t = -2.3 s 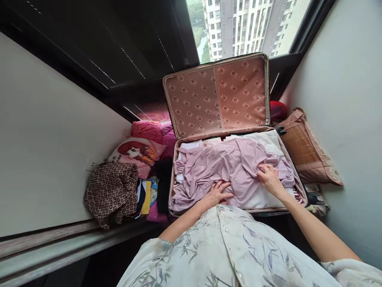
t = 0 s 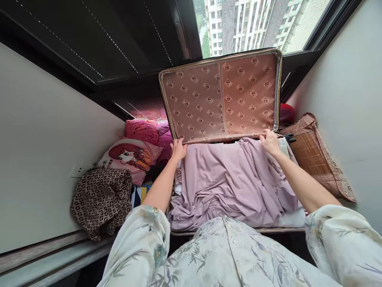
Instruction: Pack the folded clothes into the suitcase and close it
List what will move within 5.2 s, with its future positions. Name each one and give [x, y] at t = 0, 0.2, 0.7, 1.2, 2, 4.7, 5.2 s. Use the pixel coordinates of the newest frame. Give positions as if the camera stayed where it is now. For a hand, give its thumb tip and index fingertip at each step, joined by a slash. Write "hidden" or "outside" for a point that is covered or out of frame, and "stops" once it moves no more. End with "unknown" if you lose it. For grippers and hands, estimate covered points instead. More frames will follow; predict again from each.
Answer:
lilac garment: [230, 180] [227, 179] [230, 179] [234, 199] stops
black folded garment: [154, 175] [154, 175] [154, 175] [154, 175] [154, 175] hidden [187, 207]
left hand: [187, 145]/[186, 141] [194, 162]/[192, 152] [191, 171]/[189, 161] [181, 220]/[176, 206] unknown
right hand: [259, 136]/[260, 134] [261, 162]/[263, 150] [274, 179]/[278, 169] [278, 185]/[284, 177] [275, 194]/[283, 176] unknown

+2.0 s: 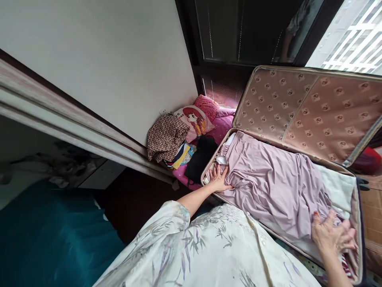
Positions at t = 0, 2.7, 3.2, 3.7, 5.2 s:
black folded garment: [201, 158] hidden [224, 172] [234, 164] [237, 159]

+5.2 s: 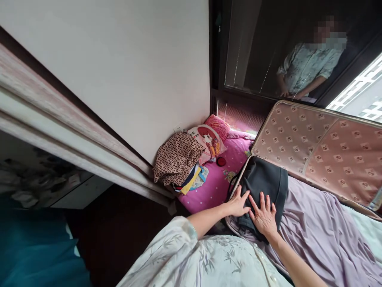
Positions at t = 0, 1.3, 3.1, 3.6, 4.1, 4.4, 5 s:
brown patterned garment: [178, 158] [173, 153] outside outside [365, 259] [338, 242] [352, 253]
left hand: [251, 208]/[249, 192] [192, 146]/[191, 141] outside outside/[361, 231] unknown

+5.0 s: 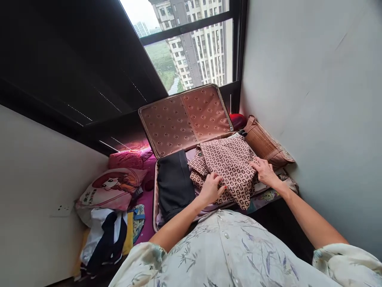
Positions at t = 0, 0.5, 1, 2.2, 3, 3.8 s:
left hand: [225, 187]/[225, 180] [214, 171]/[219, 164] [228, 167]/[226, 166] [210, 186]/[215, 181] [228, 201]/[231, 175] [211, 184]/[206, 174]
right hand: [257, 171]/[249, 165] [244, 181]/[240, 175] [239, 173]/[239, 168] [247, 177]/[242, 174] [238, 191]/[236, 172] [243, 190]/[241, 173]

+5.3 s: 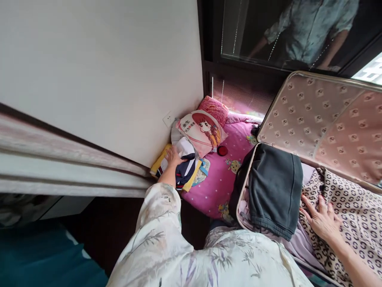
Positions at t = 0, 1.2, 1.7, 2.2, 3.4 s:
white and navy garment with red stripe: [182, 162] [312, 204] [313, 207] [360, 233] [311, 209]
left hand: [188, 160]/[175, 147] [315, 185]/[294, 165] [306, 223]/[299, 192] [350, 272]/[335, 221] [289, 202]/[292, 182]
right hand: [303, 208]/[303, 197] [303, 201]/[306, 176] [348, 208]/[320, 194] [336, 215]/[324, 203] [315, 203]/[326, 188]

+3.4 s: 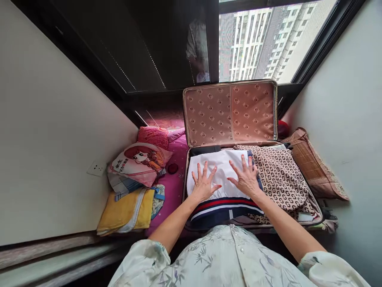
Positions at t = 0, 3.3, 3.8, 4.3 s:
white and navy garment with red stripe: [222, 185] hidden [201, 219] hidden
pink cartoon girl pillow: [140, 163] [218, 176] [240, 183] [263, 180]
blue and white plaid pillow: [122, 183] [199, 102] [206, 164] [205, 180]
left hand: [218, 187]/[215, 169] [148, 169]/[151, 167] [214, 175]/[205, 176] [206, 175]/[197, 178]
right hand: [232, 177]/[234, 162] [237, 185]/[235, 162] [270, 183]/[266, 176] [285, 171]/[284, 163]

